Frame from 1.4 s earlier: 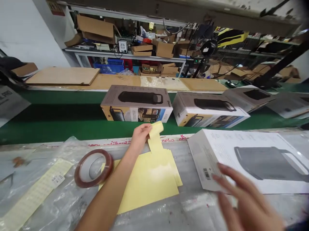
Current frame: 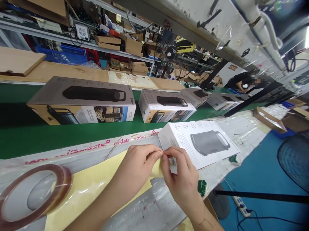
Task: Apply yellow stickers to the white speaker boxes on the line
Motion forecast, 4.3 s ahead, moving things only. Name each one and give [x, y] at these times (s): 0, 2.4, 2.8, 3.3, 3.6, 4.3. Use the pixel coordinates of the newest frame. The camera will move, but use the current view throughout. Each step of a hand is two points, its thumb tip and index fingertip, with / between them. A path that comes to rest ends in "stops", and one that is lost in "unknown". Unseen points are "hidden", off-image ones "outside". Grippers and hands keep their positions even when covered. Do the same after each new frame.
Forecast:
yellow sticker strip: [157, 167] [304, 168] outside [302, 184] [305, 192] outside
white speaker box: [200, 144] [299, 125] [266, 116] [256, 122] [258, 122] [260, 122]
left hand: [161, 150]/[164, 162] outside/[296, 153] outside [262, 152]/[293, 158] [261, 153]/[283, 164] [267, 153]/outside

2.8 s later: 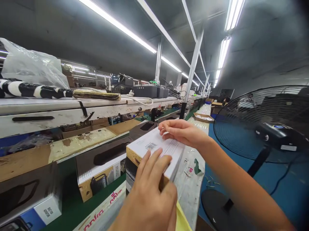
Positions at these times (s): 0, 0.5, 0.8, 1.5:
white speaker box: [154, 157] [151, 165] stops
left hand: [168, 185]/[173, 193] [159, 194]/[169, 191] [157, 196]/[169, 199] [157, 197]/[172, 198]
right hand: [167, 129]/[167, 133] [168, 167]/[171, 170] [168, 170]/[171, 175] [168, 172]/[163, 166]

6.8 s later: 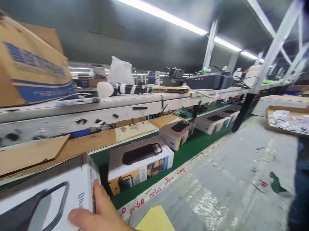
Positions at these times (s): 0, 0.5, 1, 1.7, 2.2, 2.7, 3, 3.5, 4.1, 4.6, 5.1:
yellow sticker strip: hidden hidden outside outside outside outside [130, 208] [142, 218] stops
white speaker box: hidden [193, 203] [219, 178] stops

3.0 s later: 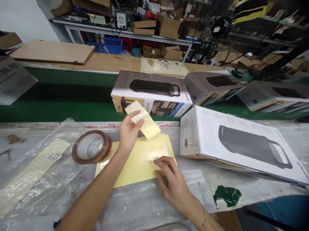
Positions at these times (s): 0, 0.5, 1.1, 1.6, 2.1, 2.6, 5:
yellow sticker strip: [142, 120] [149, 132] [147, 133] [149, 134] [148, 133] [146, 133] hidden
left hand: [146, 121]/[139, 113] [149, 127]/[148, 121] [150, 125]/[147, 119] stops
right hand: [160, 171]/[153, 163] [137, 182]/[125, 162] [138, 199]/[135, 195] [194, 122]/[198, 125] [198, 118]/[203, 126] [201, 129]/[206, 121] [251, 160]/[252, 147]

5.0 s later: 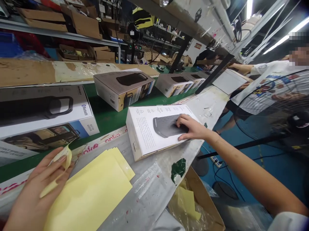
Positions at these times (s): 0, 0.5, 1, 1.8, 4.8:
yellow sticker strip: hidden [57, 172] [56, 172] [42, 173] hidden

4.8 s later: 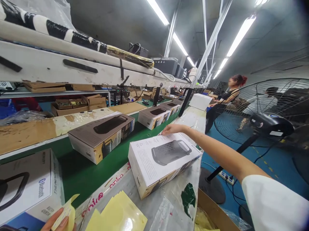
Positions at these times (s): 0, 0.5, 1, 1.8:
right hand: [161, 133]/[162, 134] [160, 135]/[162, 135] [142, 193]/[132, 190] outside/[96, 222]

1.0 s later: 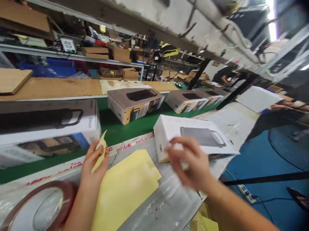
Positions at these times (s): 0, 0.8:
right hand: [168, 150]/[161, 145] [133, 170]/[125, 156]

